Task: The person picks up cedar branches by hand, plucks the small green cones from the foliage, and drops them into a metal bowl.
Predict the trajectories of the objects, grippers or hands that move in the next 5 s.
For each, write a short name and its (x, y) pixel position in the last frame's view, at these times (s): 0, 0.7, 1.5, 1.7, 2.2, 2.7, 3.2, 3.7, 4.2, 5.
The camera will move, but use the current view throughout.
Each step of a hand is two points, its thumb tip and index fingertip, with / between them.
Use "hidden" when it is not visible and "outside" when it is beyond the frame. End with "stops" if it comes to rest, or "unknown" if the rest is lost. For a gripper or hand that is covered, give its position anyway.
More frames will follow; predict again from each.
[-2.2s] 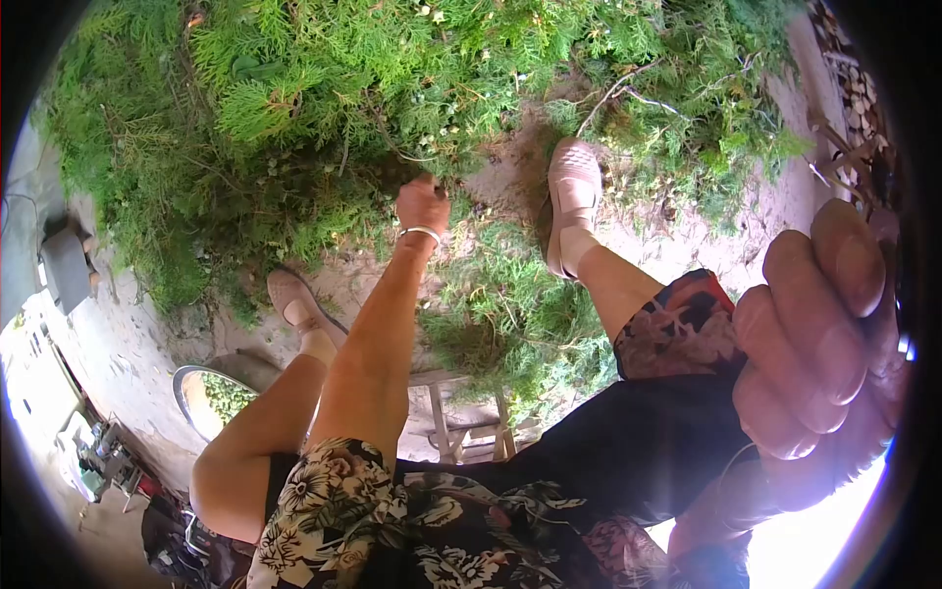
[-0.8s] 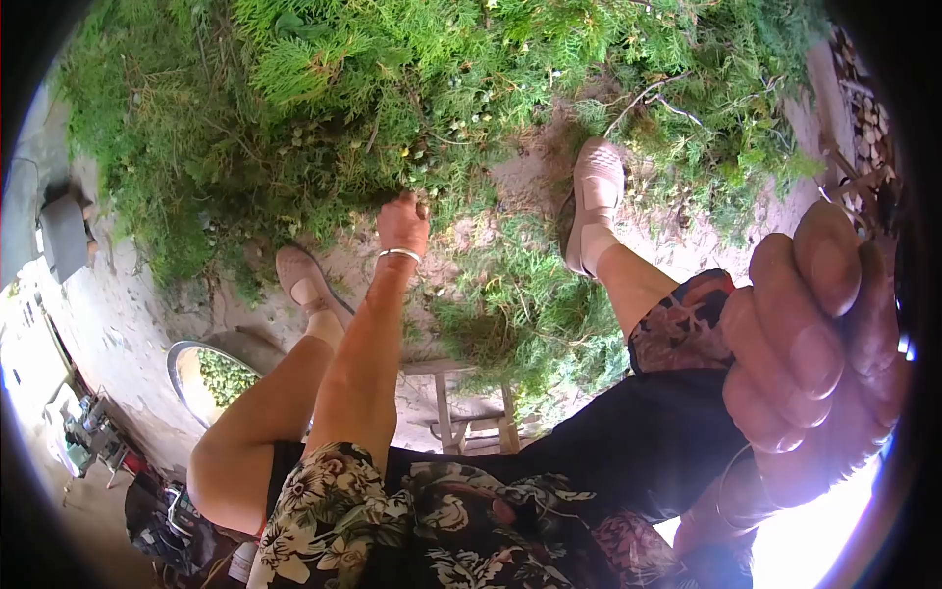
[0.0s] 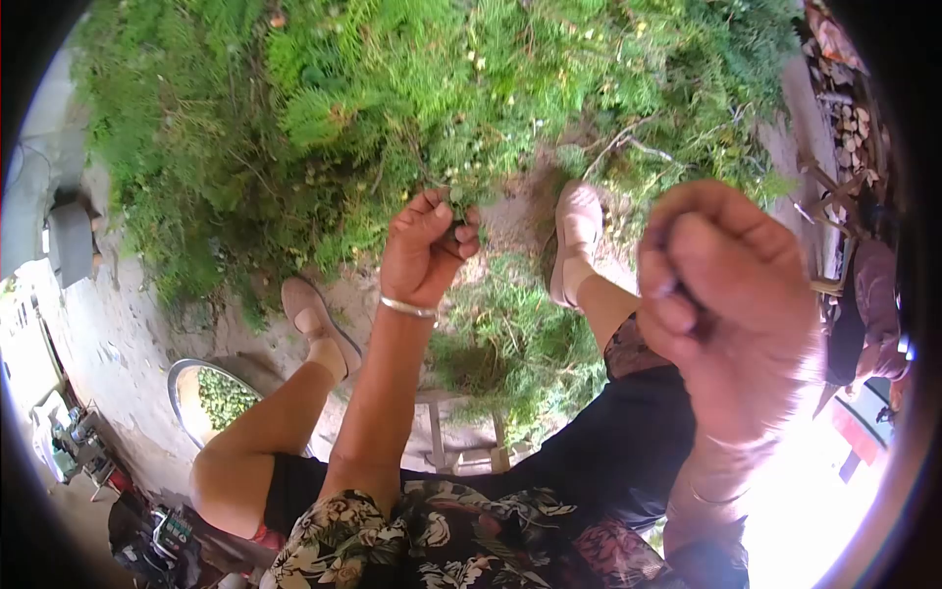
first handful of small green cones: (458, 224) (528, 266) (413, 332) (502, 420) (369, 286) (378, 323) (524, 431) (394, 410) hidden hidden
left hand: (444, 208)/(447, 194) (464, 292)/(474, 221) (267, 273)/(299, 224) (444, 452)/(504, 325) (335, 246)/(353, 226) (343, 281)/(377, 263) (479, 319)/(515, 269) (350, 359)/(400, 359) (187, 457)/(177, 452) (482, 243)/(469, 195)
right hand: (681, 215)/(654, 211) (557, 319)/(543, 295) (573, 408)/(558, 387) (580, 453)/(556, 436) (503, 445)/(508, 428) (497, 474)/(494, 451) (581, 471)/(474, 471) (898, 281)/(382, 425) (813, 169)/(490, 286) (818, 185)/(758, 196)

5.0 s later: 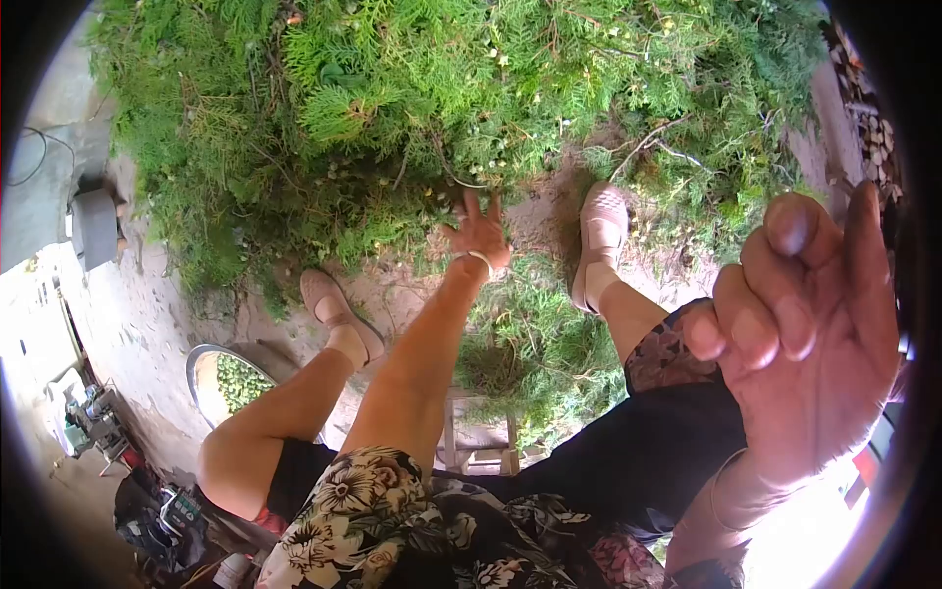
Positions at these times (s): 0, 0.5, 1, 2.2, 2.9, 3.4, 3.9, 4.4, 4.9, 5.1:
second handful of small green cones: hidden hidden hidden hidden hidden (442, 270) (430, 264) (432, 242) (434, 220) hidden
left hand: (504, 243)/(493, 194) (492, 309)/(496, 302) (498, 226)/(491, 219) (465, 270)/(461, 271) (458, 231)/(457, 220) (445, 250)/(438, 255) (436, 248)/(433, 251) (436, 218)/(429, 216) (448, 223)/(446, 218) (444, 204)/(440, 200)
right hand: (848, 204)/(783, 215) (818, 261)/(770, 295) (816, 238)/(766, 290) (793, 247)/(732, 297) (801, 253)/(739, 314) (781, 268)/(716, 321) (776, 263)/(715, 317) (763, 273)/(696, 321) (756, 279)/(690, 331) (762, 267)/(704, 321)

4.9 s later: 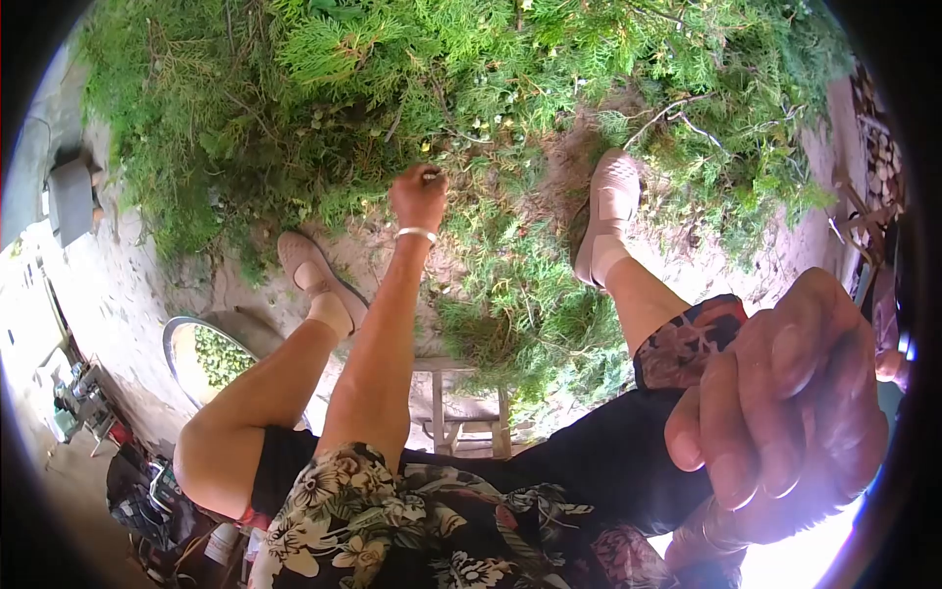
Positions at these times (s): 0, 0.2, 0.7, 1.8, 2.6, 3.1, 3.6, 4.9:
second handful of small green cones: (430, 177) hidden hidden hidden (511, 220) outside (157, 537) (189, 502)
left hand: (446, 181)/(444, 176) (442, 160)/(437, 155) (508, 184)/(503, 178) (521, 154)/(515, 148) (525, 190)/(522, 161) unknown
right hand: (865, 328)/(797, 376) (868, 313)/(808, 363) (879, 350)/(827, 388) (867, 376)/(836, 373) (881, 315)/(841, 285) outside/(137, 581) (65, 442)/(64, 383) (49, 367)/(107, 359)

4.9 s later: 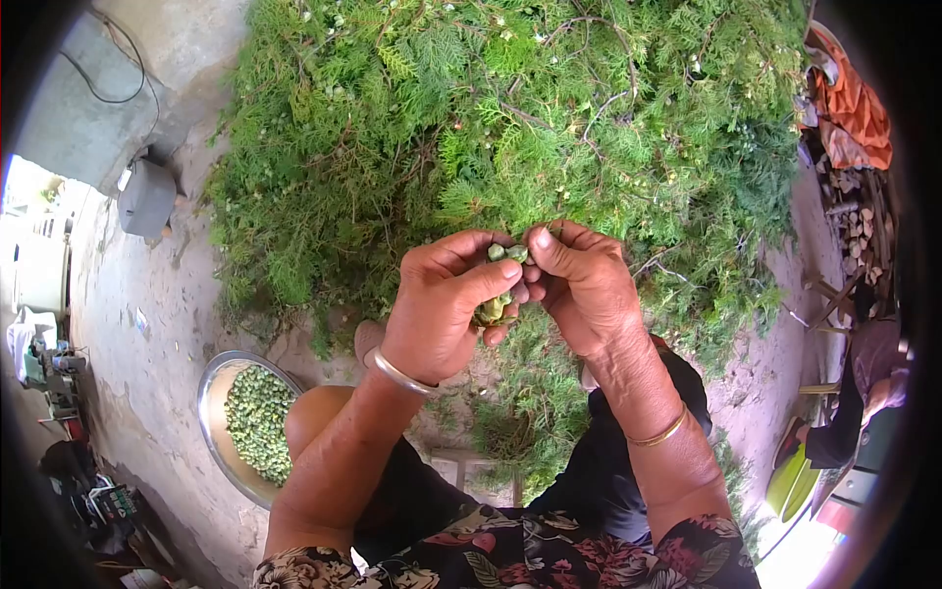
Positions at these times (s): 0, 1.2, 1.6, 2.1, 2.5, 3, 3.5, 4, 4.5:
second handful of small green cones: (495, 299) (495, 277) (474, 304) (470, 294) (473, 293) (473, 288) (473, 281) (487, 292) (479, 283)
left hand: (515, 265)/(517, 243) (504, 295)/(509, 260) (488, 255)/(499, 246) (485, 238)/(487, 238) (481, 234)/(494, 252) (453, 216)/(494, 251) (475, 231)/(491, 253) (497, 261)/(495, 277) (475, 252)/(480, 264)
right hand: (536, 230)/(528, 240) (508, 265)/(501, 270) (505, 265)/(498, 268) (502, 273)/(497, 264) (521, 249)/(516, 252) (518, 257)/(508, 252) (510, 264)/(513, 266) (517, 253)/(521, 259) (508, 249)/(503, 250)

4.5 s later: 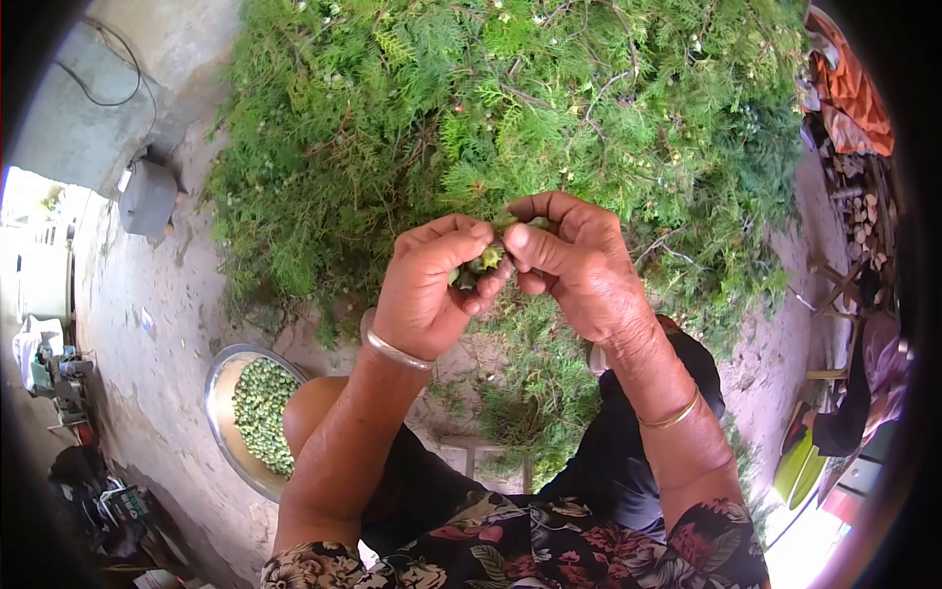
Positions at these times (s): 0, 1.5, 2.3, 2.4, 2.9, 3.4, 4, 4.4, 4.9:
second handful of small green cones: (484, 261) (473, 275) (496, 271) (488, 259) (486, 254) (483, 252) (483, 265) (499, 283) (543, 249)
left hand: (480, 229)/(485, 241) (476, 222)/(477, 242) (456, 208)/(539, 247) (415, 197)/(523, 223) (395, 200)/(488, 209) (393, 201)/(483, 204) (406, 204)/(493, 213) (455, 216)/(514, 219) (457, 194)/(492, 193)
right hand: (513, 225)/(508, 226) (495, 241)/(505, 237) (588, 157)/(572, 192) (558, 186)/(559, 211) (485, 259)/(506, 237) (480, 260)/(500, 228) (461, 284)/(478, 257) (484, 249)/(484, 254) (528, 215)/(515, 220)

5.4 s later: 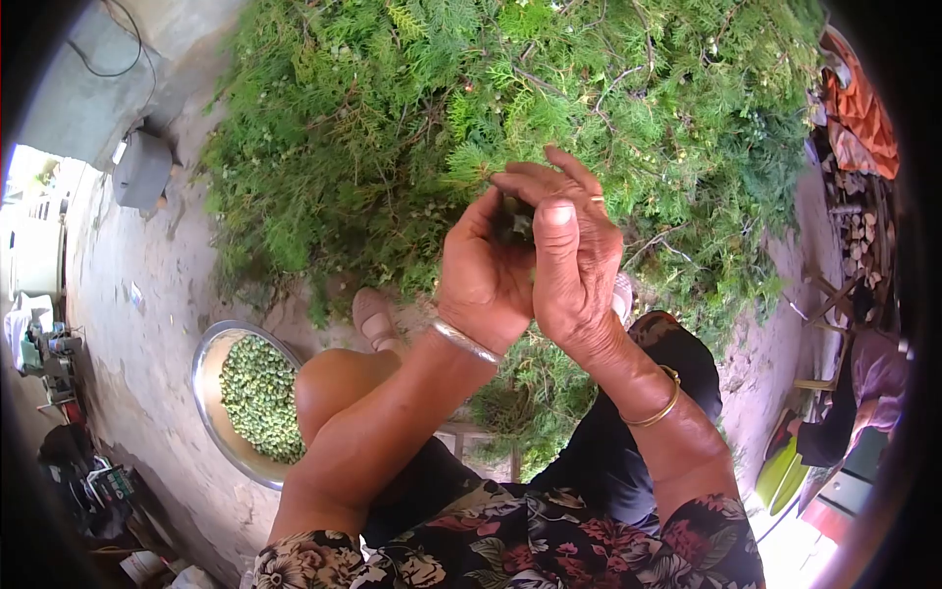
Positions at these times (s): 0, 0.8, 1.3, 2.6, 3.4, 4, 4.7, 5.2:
second handful of small green cones: (518, 225) (427, 239) hidden hidden hidden hidden hidden hidden
cedar branch with green fronds: (477, 158) (477, 158) (477, 158) (494, 161) (567, 84) (558, 104) (432, 44) (405, 80)
left hand: (496, 191)/(526, 180) (402, 192)/(448, 198) (220, 417)/(203, 393) (520, 215)/(507, 206) (568, 127)/(561, 133) (521, 214)/(524, 210) (533, 207)/(512, 160) (398, 104)/(412, 116)
right hand: (544, 205)/(506, 182) (625, 132)/(568, 173) (631, 172)/(607, 197) (659, 211)/(643, 219) (656, 199)/(646, 220) (561, 165)/(579, 187) (594, 113)/(578, 110) (514, 253)/(503, 240)

